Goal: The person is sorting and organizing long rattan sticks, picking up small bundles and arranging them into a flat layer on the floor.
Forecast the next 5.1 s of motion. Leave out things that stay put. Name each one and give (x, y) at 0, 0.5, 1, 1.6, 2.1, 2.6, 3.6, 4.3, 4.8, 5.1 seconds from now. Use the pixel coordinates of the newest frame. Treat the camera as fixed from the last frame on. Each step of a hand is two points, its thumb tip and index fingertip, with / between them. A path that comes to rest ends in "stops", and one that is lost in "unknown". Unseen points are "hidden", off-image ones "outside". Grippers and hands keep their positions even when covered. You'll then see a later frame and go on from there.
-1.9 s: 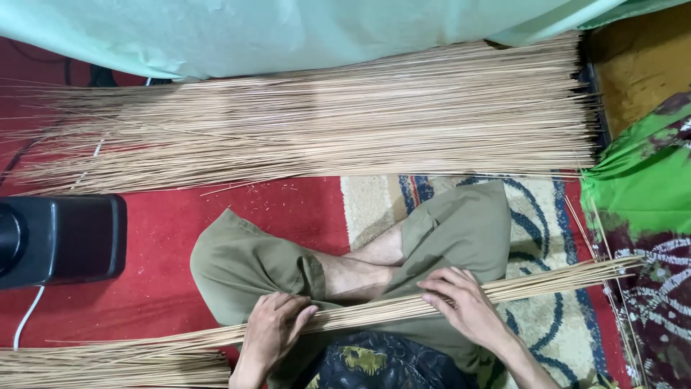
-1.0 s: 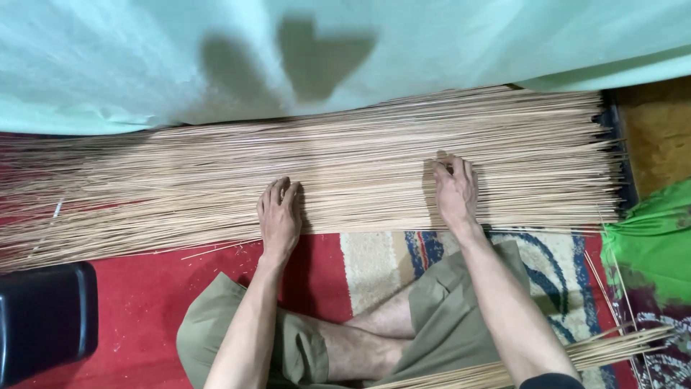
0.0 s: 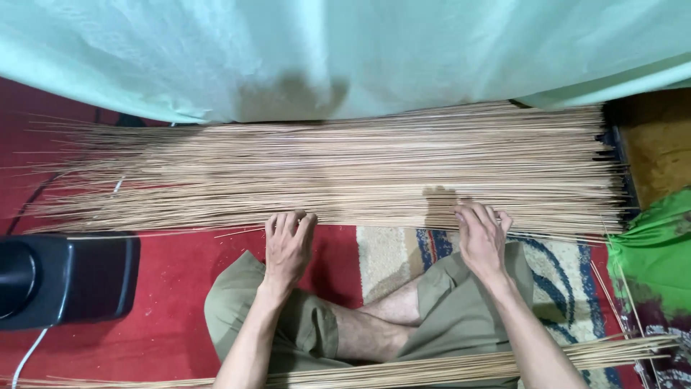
thin rattan stick: (378, 210) (366, 322) (370, 366) hidden hidden hidden hidden hidden hidden hidden
thin rattan stick: hidden hidden hidden hidden hidden (377, 178) (363, 343) (370, 359) hidden hidden
left hand: (313, 222)/(316, 216) (297, 339)/(297, 329) (298, 380)/(295, 372) (324, 231)/(325, 228) (337, 183)/(337, 179) (341, 183)/(342, 181) (318, 356)/(319, 346) (322, 375)/(319, 365) (337, 277)/(339, 269) (328, 208)/(327, 202)
right hand: (459, 214)/(451, 211) (465, 322)/(451, 310) (451, 368)/(443, 353) (431, 239)/(428, 227) (435, 185)/(433, 180) (438, 180)/(437, 180) (447, 336)/(444, 328) (437, 362)/(441, 347) (426, 275)/(427, 265) (424, 202)/(423, 197)

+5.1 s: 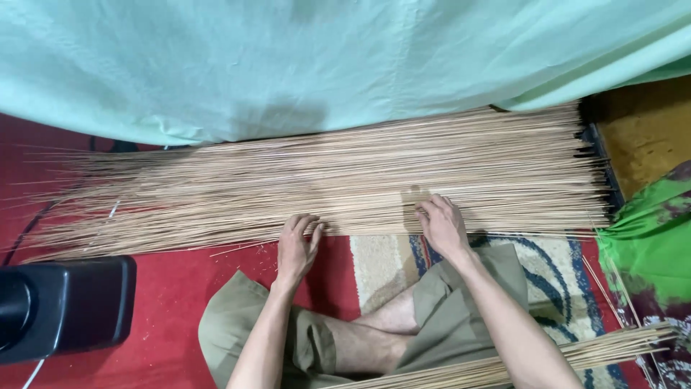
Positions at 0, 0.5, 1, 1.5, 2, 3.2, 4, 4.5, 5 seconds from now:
thin rattan stick: hidden (353, 206) (347, 222) (349, 291) (353, 365) (327, 348) (365, 376) hidden hidden
left hand: (321, 226)/(320, 219) (323, 217)/(322, 211) (323, 231)/(325, 228) (331, 300)/(337, 288) (342, 383)/(341, 368) (307, 360)/(301, 357) (342, 388)/(341, 376) outside/(348, 378) outside/(341, 384)
right hand: (418, 214)/(416, 209) (419, 204)/(417, 202) (432, 211)/(424, 210) (457, 255)/(451, 248) (451, 298)/(445, 292) (448, 302)/(442, 293) (431, 369)/(427, 362) (426, 373)/(427, 370) (419, 387)/(415, 364)

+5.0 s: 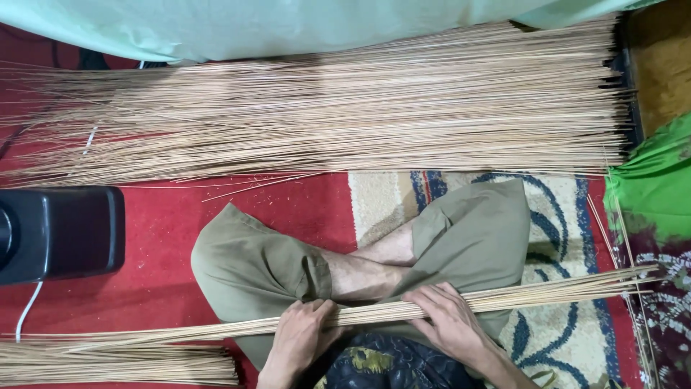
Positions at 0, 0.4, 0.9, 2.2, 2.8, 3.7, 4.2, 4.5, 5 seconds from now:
bundle of rattan sticks: (373, 313) (371, 313) (373, 315) (364, 324) stops
thin rattan stick: hidden hidden hidden hidden (354, 159) (329, 247) (350, 299) (354, 310) hidden
left hand: (341, 331)/(333, 314) (350, 325)/(336, 315) (357, 321)/(340, 295) (324, 167)/(327, 162) (324, 169)/(324, 169) (294, 268)/(293, 255) (290, 316)/(288, 309) (308, 322)/(305, 316) (329, 258)/(319, 242)
right hand: (409, 318)/(406, 298) (416, 313)/(412, 298) (406, 330)/(405, 295) (403, 159)/(406, 157) (407, 162)/(409, 158) (469, 194)/(468, 184) (494, 280)/(493, 273) (502, 300)/(496, 292) (437, 248)/(434, 241)

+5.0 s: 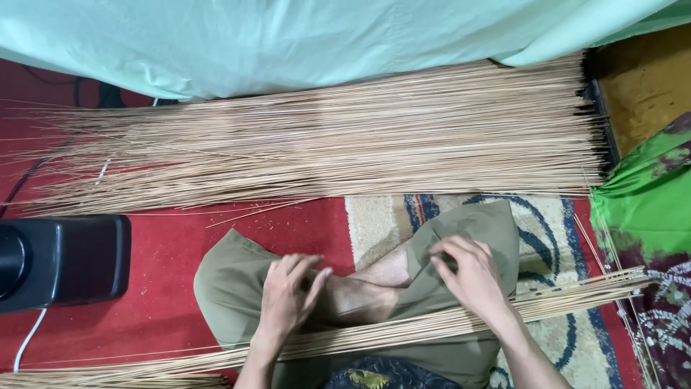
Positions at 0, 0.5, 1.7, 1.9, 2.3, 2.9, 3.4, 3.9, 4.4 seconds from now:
thin rattan stick: hidden (347, 180) (346, 244) (351, 271) (334, 274) (335, 284) (358, 306) (364, 326) hidden
left hand: (330, 272)/(320, 257) (327, 193)/(327, 186) (343, 253)/(342, 247) (342, 287)/(346, 268) (269, 288)/(253, 294) (286, 313)/(273, 302) (320, 317)/(326, 304) (332, 338)/(327, 327) (343, 302)/(344, 297)
right hand: (433, 261)/(430, 254) (405, 184)/(405, 180) (428, 218)/(420, 216) (439, 234)/(430, 230) (449, 237)/(443, 232) (436, 248)/(429, 241) (418, 305)/(415, 297) (418, 322)/(414, 316) (404, 281)/(403, 262)

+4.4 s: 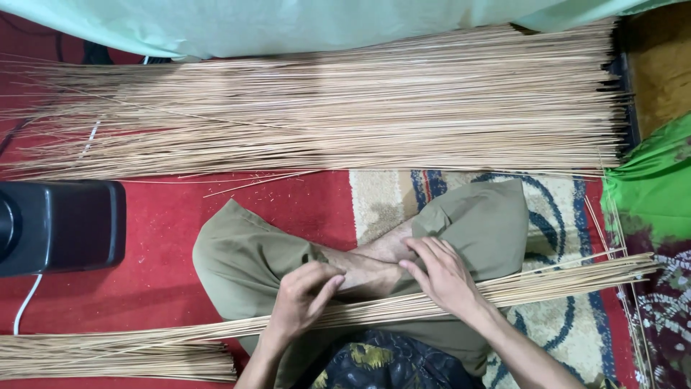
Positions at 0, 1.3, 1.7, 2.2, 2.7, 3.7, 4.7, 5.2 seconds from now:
thin rattan stick: hidden (353, 162) (345, 175) (341, 179) hidden hidden hidden hidden
left hand: (341, 280)/(342, 275) (327, 169)/(323, 167) (297, 178)/(287, 178) (277, 193)/(271, 194) (255, 159)/(253, 157) (231, 159)/(230, 158) (236, 150)/(229, 141) (235, 158)/(209, 139)
right hand: (405, 261)/(405, 242) (415, 158)/(413, 158) (417, 168)/(413, 167) (418, 168)/(418, 167) (400, 180)/(404, 163) (403, 167)/(404, 164) (370, 149)/(378, 149) (340, 151)/(335, 130)

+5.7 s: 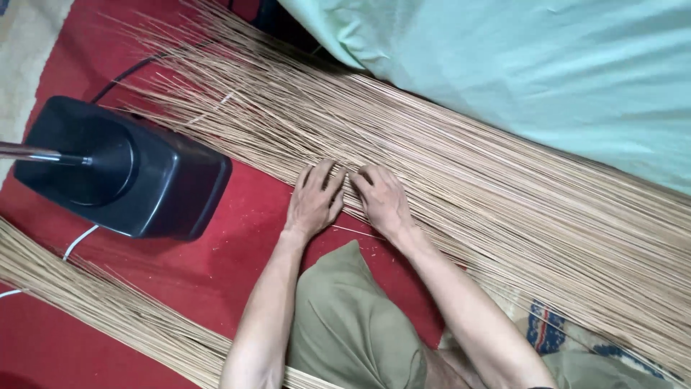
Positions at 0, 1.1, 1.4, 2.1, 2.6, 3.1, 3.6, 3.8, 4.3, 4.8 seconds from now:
left hand: (343, 191)/(345, 169) (342, 193)/(335, 170) (335, 189)/(320, 168) (318, 169)/(302, 162) (319, 169)/(304, 164) (318, 170)/(305, 161) (316, 169)/(304, 159) (312, 169)/(307, 161) (320, 171)/(301, 155) (320, 172)/(301, 154)
right hand: (357, 185)/(352, 179) (322, 161)/(318, 150) (327, 177)/(333, 165) (324, 163)/(330, 164) (330, 153)/(335, 156) (323, 167)/(321, 160) (321, 166)/(318, 163) (314, 163)/(318, 162) stops

